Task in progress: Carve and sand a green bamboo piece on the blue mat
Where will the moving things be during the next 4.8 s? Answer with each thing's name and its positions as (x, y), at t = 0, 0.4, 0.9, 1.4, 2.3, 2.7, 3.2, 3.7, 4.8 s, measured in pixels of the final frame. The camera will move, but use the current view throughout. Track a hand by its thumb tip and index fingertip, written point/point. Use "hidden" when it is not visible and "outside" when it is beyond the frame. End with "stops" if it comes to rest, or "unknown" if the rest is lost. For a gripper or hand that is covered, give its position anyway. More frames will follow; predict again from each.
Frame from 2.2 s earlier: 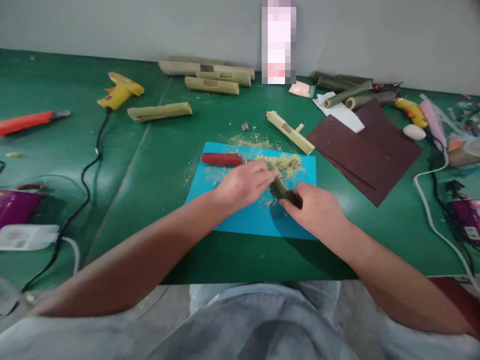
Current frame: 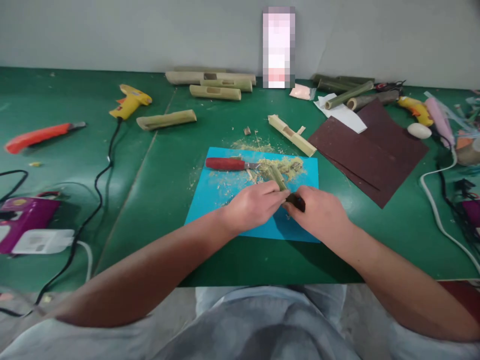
left hand: (280, 188)/(286, 184) (277, 182)/(282, 179) (277, 181)/(281, 177) (276, 177)/(281, 175) (282, 190)/(285, 188) (277, 179)/(279, 175) (272, 173)/(279, 168) (269, 171)/(269, 167) (268, 167)/(273, 166)

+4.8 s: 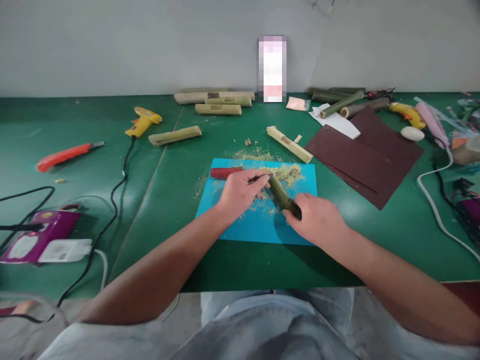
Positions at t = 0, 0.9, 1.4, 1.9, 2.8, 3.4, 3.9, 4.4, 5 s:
left hand: (267, 177)/(271, 175) (274, 189)/(277, 186) stops

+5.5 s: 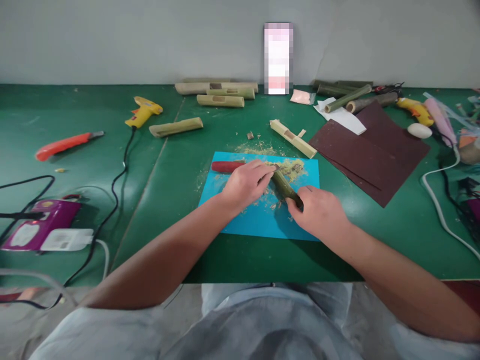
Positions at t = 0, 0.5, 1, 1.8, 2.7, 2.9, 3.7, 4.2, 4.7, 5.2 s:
small sandpaper piece: hidden hidden (259, 168) (257, 171) hidden hidden hidden hidden hidden (266, 189)
left hand: (271, 173)/(276, 169) (277, 182)/(282, 179) (270, 166)/(276, 169) (265, 170)/(264, 172) (267, 172)/(274, 166) (268, 175)/(273, 168) (267, 178)/(276, 172) (271, 179)/(277, 172) (276, 189)/(286, 182) (277, 189)/(285, 181)

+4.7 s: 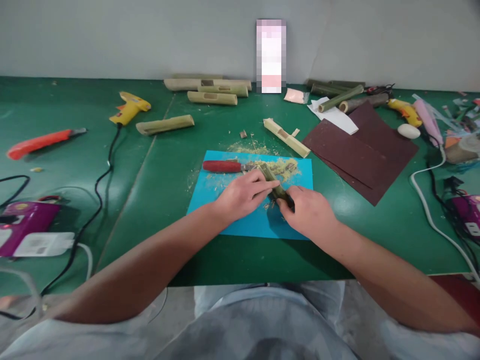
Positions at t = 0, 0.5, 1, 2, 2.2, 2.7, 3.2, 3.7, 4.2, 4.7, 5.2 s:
left hand: (270, 188)/(280, 182) (270, 188)/(279, 180) (264, 176)/(270, 172) (269, 187)/(277, 181) (269, 187)/(276, 180) (269, 188)/(277, 183) (269, 188)/(276, 183) (267, 188)/(275, 183) (266, 187)/(274, 181) (261, 180)/(269, 175) (267, 188)/(276, 181)

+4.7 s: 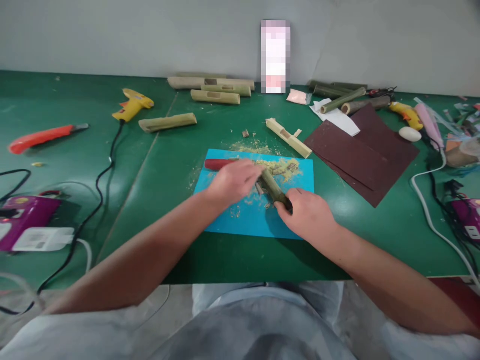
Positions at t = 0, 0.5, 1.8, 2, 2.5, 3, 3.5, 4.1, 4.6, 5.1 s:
left hand: (262, 179)/(269, 175) (268, 187)/(277, 181) (271, 189)/(279, 183) (269, 185)/(277, 180) (271, 189)/(280, 184) (265, 179)/(272, 173) (268, 184)/(276, 179) (263, 175)/(270, 171) (259, 171)/(264, 167) (269, 184)/(275, 179)

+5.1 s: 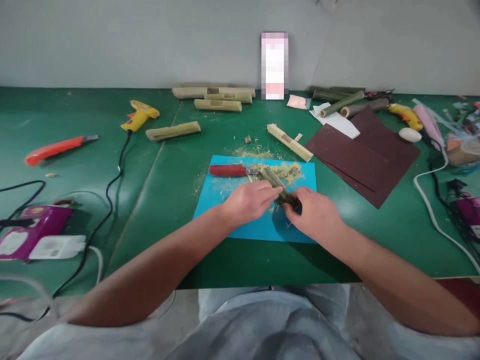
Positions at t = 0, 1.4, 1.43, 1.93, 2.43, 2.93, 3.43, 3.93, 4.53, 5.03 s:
left hand: (274, 187)/(279, 181) (269, 181)/(269, 186) (270, 182)/(270, 186) (274, 185)/(274, 187) (275, 185)/(273, 189) (274, 183)/(271, 187) (272, 179)/(271, 184) (276, 184)/(273, 191) (269, 177)/(272, 178) (265, 172)/(267, 175)

